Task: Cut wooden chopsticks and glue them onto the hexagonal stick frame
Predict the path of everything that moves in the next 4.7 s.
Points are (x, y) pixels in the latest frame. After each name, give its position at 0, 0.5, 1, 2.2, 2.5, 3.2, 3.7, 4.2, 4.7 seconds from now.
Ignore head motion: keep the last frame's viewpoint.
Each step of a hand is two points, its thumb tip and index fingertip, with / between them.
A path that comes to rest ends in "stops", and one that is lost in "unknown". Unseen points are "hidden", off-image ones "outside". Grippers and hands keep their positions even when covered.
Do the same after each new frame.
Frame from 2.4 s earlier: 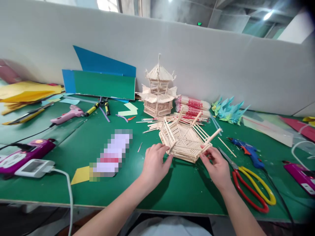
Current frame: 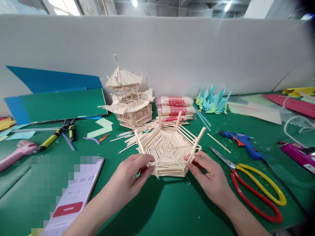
left hand: (152, 168)/(155, 166) (152, 167)/(153, 172) (150, 172)/(154, 153) (151, 174)/(155, 176) (151, 173)/(156, 176) (152, 172)/(153, 171) (152, 175)/(152, 179) (148, 175)/(149, 169) (148, 185)/(148, 187)
right hand: (189, 164)/(187, 168) (189, 164)/(185, 165) (189, 168)/(187, 154) (147, 176)/(154, 181) (146, 176)/(155, 181) (179, 181)/(176, 192) (222, 145)/(219, 141) (218, 145)/(222, 148) (173, 151)/(169, 155)

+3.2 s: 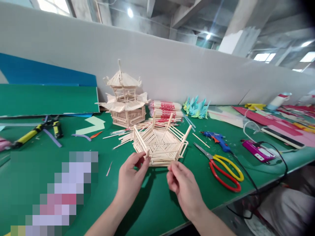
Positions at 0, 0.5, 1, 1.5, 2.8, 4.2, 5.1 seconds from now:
single wooden chopstick: (201, 140) (201, 140) (200, 139) hidden (160, 147) hidden (160, 153)
left hand: (150, 158)/(150, 158) (150, 161)/(149, 165) (146, 162)/(146, 157) (148, 167)/(148, 167) (148, 152)/(150, 144) (151, 156)/(154, 146) (161, 149)/(163, 157)
right hand: (173, 162)/(170, 172) (204, 142)/(202, 139) (201, 143)/(204, 144) (170, 136)/(166, 141) (170, 145)/(167, 151) unknown

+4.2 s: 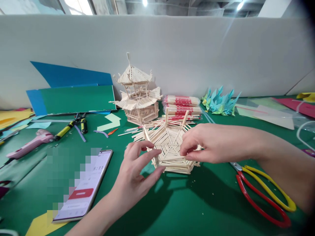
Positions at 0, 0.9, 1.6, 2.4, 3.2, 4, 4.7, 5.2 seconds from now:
single wooden chopstick: hidden (171, 160) (176, 157) stops
left hand: (159, 164)/(163, 153) (171, 159)/(174, 168) (170, 157)/(173, 162) (168, 158)/(174, 173) (154, 165)/(154, 163) (154, 163)/(157, 161) (154, 161)/(159, 161) (154, 162)/(156, 163)

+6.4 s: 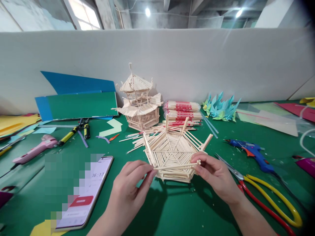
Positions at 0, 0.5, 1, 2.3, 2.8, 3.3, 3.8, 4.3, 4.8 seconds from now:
single wooden chopstick: (175, 167) (173, 175) (177, 212) (190, 181) (185, 167) (182, 157) (181, 162) (185, 168) (190, 177)
red and yellow handled scissors: (252, 189) (252, 189) (252, 189) (252, 189) (249, 188) (236, 190) (219, 194) (218, 200) (217, 211)
left hand: (153, 173)/(155, 175) (152, 185)/(153, 193) (170, 213)/(171, 227) (191, 180)/(198, 195) (184, 165)/(193, 179) (184, 154)/(192, 167) (184, 164)/(192, 170) (183, 172)/(193, 180) (186, 182)/(195, 190)
right hand: (194, 167)/(192, 165) (198, 166)/(193, 156) (180, 218)/(177, 220) (220, 182)/(212, 172) (263, 193)/(258, 190) unknown

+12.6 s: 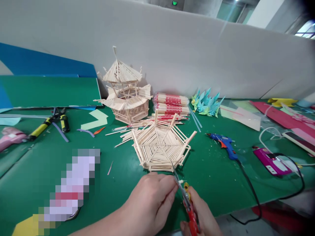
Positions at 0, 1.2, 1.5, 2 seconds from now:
single wooden chopstick: (178, 183) (180, 190) (179, 192) (181, 193)
red and yellow handled scissors: (190, 206) (192, 209) (193, 209) (208, 196)
left hand: (174, 187)/(173, 206) (183, 190)/(186, 211) (184, 194)/(180, 212) (183, 194)/(174, 216)

